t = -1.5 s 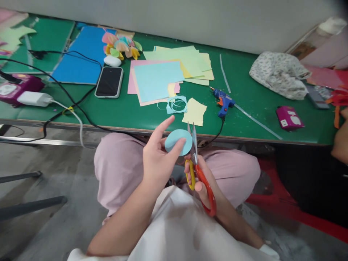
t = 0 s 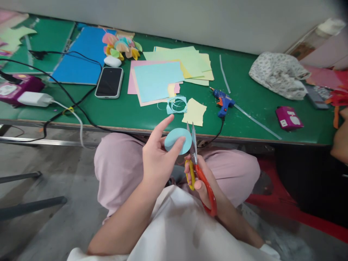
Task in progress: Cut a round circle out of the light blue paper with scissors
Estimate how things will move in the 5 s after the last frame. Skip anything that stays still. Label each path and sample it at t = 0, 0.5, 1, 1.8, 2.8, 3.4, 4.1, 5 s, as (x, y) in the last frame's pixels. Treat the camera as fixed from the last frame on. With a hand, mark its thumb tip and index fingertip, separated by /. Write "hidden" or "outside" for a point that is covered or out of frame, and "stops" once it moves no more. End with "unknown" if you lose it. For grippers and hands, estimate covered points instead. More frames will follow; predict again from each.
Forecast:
light blue paper circle: (178, 141) (177, 141) (176, 140) (173, 138) stops
left hand: (184, 138)/(172, 118) (184, 138)/(171, 117) (183, 136)/(169, 116) (181, 135)/(167, 116) (179, 133)/(165, 114) (179, 133)/(165, 115) (178, 132)/(163, 115) (180, 133)/(166, 116)
right hand: (196, 183)/(184, 162) (195, 182)/(184, 161) (194, 183)/(184, 164) (194, 185)/(184, 165) (195, 191)/(186, 169) (197, 192)/(186, 169) (196, 194)/(188, 172) (204, 202)/(187, 168)

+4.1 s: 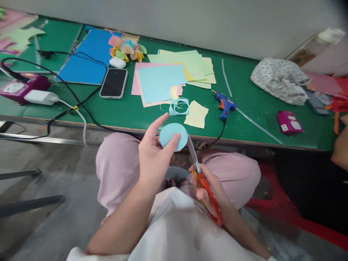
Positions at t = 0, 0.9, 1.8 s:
light blue paper circle: (173, 137) (176, 138) (182, 142)
left hand: (181, 133)/(167, 116) (184, 135)/(170, 117) (190, 141)/(179, 121)
right hand: (199, 195)/(189, 173) (206, 204)/(189, 170) (207, 196)/(189, 169)

